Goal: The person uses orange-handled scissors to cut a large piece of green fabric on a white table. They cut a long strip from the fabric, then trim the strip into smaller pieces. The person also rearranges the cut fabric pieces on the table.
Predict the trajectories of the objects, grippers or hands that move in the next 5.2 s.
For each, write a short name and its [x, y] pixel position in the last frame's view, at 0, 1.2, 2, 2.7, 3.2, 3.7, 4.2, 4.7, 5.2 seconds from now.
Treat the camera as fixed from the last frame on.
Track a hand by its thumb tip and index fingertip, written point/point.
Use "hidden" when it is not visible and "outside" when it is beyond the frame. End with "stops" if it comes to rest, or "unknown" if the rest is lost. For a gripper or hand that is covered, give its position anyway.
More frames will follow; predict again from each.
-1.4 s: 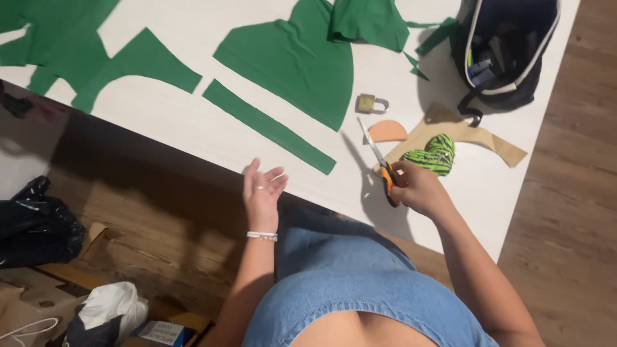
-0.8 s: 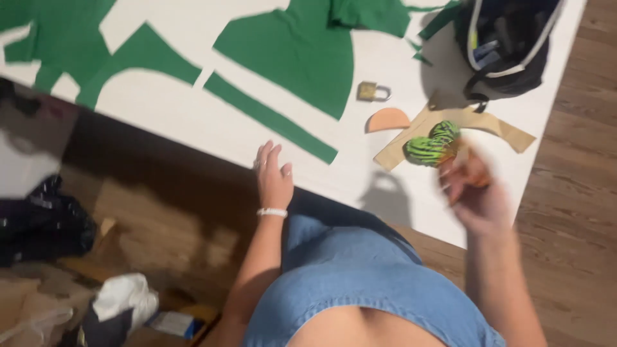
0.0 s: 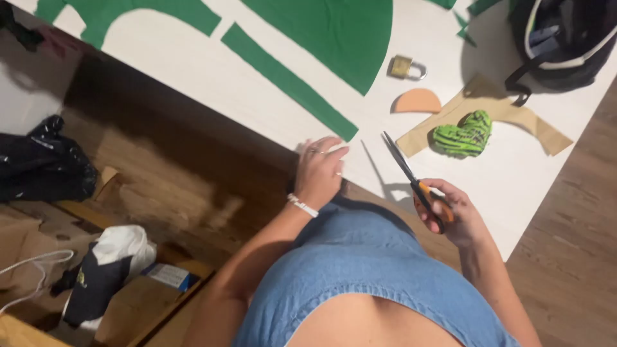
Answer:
orange-handled scissors: [416, 185] [424, 153] [529, 160] [574, 176] [573, 181] [570, 185] [511, 166] outside [567, 167]
left hand: [339, 160]/[346, 150] [346, 153]/[357, 142] [346, 126]/[353, 126] [344, 127]/[349, 121] [347, 127]/[350, 124] [358, 129]/[355, 128] [351, 127]/[351, 126] stops
right hand: [431, 205]/[419, 183] [449, 169]/[427, 151] [547, 191]/[533, 184] [592, 205]/[575, 171] [581, 210]/[572, 184] [583, 217]/[565, 187] [512, 190]/[498, 193] outside [557, 192]/[543, 176]

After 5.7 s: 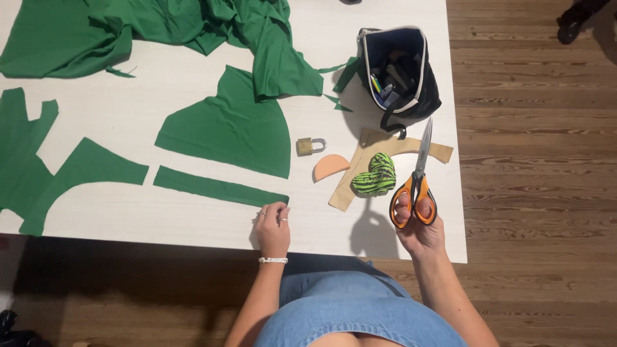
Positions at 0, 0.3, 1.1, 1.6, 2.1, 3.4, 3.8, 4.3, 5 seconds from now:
orange-handled scissors: [418, 177] [424, 171] [468, 172] [532, 184] [376, 199] [306, 205] [308, 207] [311, 208] [313, 209]
left hand: [287, 206]/[284, 207] [285, 205]/[283, 205] [285, 206]/[283, 205] [284, 208]/[284, 206] [293, 211]/[290, 209] [295, 220]/[297, 219] stops
right hand: [425, 198]/[409, 195] [433, 187]/[416, 180] [479, 179]/[467, 164] [536, 189]/[532, 177] [399, 223]/[383, 194] [321, 215]/[309, 205] [325, 220]/[312, 206] [329, 222]/[316, 207] [332, 223]/[319, 208]

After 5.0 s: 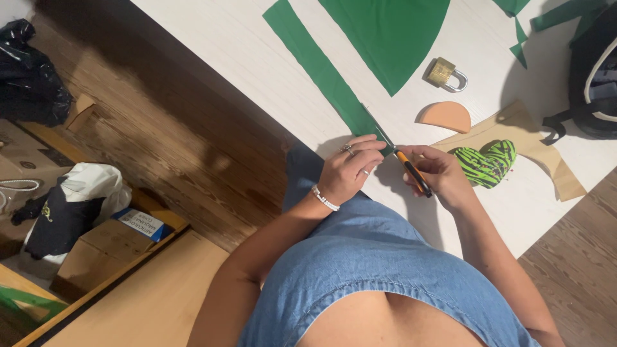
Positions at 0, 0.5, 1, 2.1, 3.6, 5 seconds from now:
orange-handled scissors: [395, 150] [397, 153] [395, 159] [394, 155] [387, 154] [381, 144]
long green fabric strip: [324, 74] [328, 77] [329, 80] [336, 92] [335, 89] [340, 99]
left hand: [378, 157]/[379, 158] [381, 161]/[383, 162] [380, 160]/[381, 163] [384, 170]/[386, 172] [361, 129]/[359, 127] [370, 141]/[368, 140]
right hand: [405, 179]/[401, 153] [410, 181]/[403, 156] [406, 186]/[400, 161] [400, 180]/[396, 154] [394, 180]/[391, 156] [388, 172]/[385, 147]

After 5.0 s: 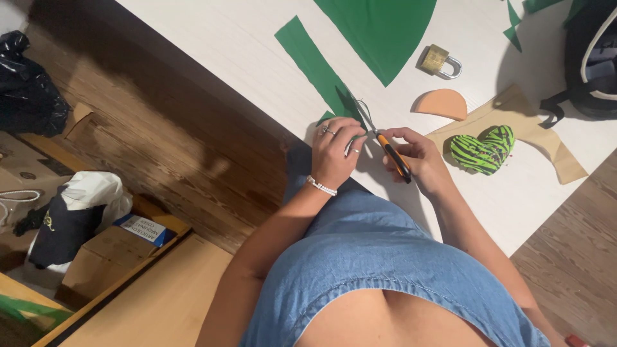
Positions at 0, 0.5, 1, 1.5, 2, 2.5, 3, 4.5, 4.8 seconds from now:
orange-handled scissors: [377, 135] [381, 138] [382, 137] [378, 134] [377, 130] [377, 131] [375, 128] [514, 204] [501, 199]
long green fabric strip: [333, 91] [336, 93] [337, 95] [338, 99] [339, 101] [339, 104] [339, 104] [301, 79] [301, 79]
thin green fabric sliver: [364, 104] [364, 104] [364, 104] [364, 104] [364, 104] [364, 104] [364, 104] [481, 81] [479, 83]
left hand: [366, 132]/[363, 132] [368, 135]/[366, 135] [369, 137]/[369, 138] [370, 142]/[371, 143] [369, 146]/[371, 148] [371, 148]/[371, 150] [370, 149]/[372, 152] [466, 110]/[496, 83] [295, 73]/[309, 59]
right hand: [386, 163]/[382, 138] [393, 165]/[387, 142] [390, 164]/[386, 141] [389, 161]/[384, 137] [386, 158]/[381, 133] [385, 158]/[381, 134] [385, 156]/[379, 132] [507, 222]/[516, 221] [526, 230]/[530, 220]

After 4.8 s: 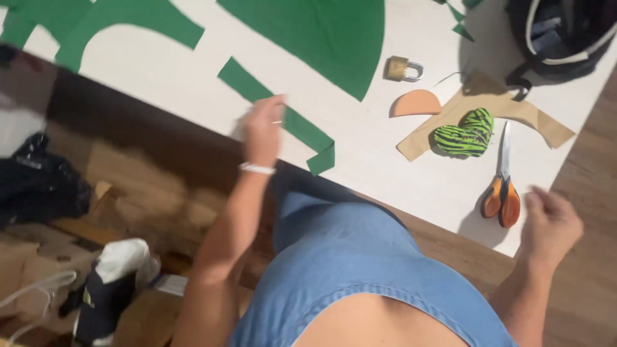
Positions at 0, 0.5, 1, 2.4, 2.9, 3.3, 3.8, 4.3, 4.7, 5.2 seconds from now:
long green fabric strip: [289, 118] [289, 118] [289, 118] [254, 76] [234, 55] [226, 50] [253, 65] [262, 74] outside [241, 51]
curved green fabric piece: [130, 12] [130, 12] [130, 12] outside outside outside outside outside outside outside
left hand: [278, 112]/[288, 98] [177, 54]/[186, 48] [196, 95]/[206, 90] [176, 34]/[182, 27] [176, 36]/[181, 25] [193, 30]/[189, 16] [187, 23]/[181, 18] [175, 12]/[181, 13] [175, 29]/[196, 36] [267, 124]/[292, 104]
right hand: [532, 201]/[533, 190] [390, 275]/[376, 265] [341, 277]/[339, 275] [192, 82]/[206, 45] [177, 79]/[192, 41] [180, 78]/[198, 46] [279, 109]/[308, 106] [291, 112]/[321, 109] outside/[16, 37] [349, 220]/[349, 120]

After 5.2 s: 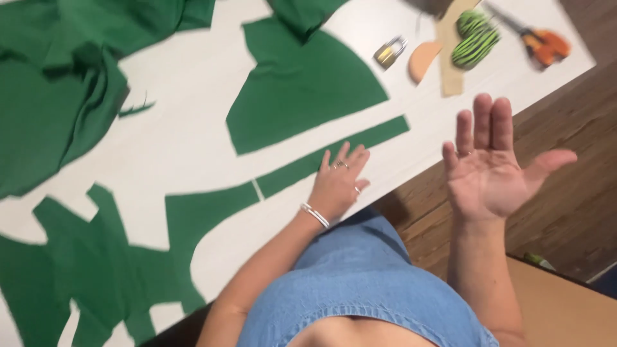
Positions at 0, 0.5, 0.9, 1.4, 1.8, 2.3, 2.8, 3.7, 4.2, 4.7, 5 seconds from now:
orange-handled scissors: [530, 37] [530, 37] [536, 26] [523, 76] [438, 139] [311, 201] [288, 197] [300, 199] [299, 191] [296, 196] [324, 199]
long green fabric strip: [333, 156] [351, 142] [345, 148] stops
left hand: [366, 182]/[366, 152] [406, 157]/[399, 124] [217, 143]/[220, 101] [160, 174]/[190, 114] [94, 221]/[147, 189] [111, 214]/[155, 197] [174, 212]/[164, 184] [216, 114]/[216, 115] [233, 140]/[230, 134] [156, 133]/[154, 132] [159, 174]/[156, 173]
right hand: [576, 156]/[502, 105] [599, 104]/outside [563, 48]/[557, 31] [526, 94]/[522, 79] [431, 155]/[446, 135] [306, 211]/[327, 192] [289, 210]/[301, 191] [294, 211]/[314, 200] [291, 205]/[314, 194] [295, 209]/[311, 194] [324, 195]/[332, 190]

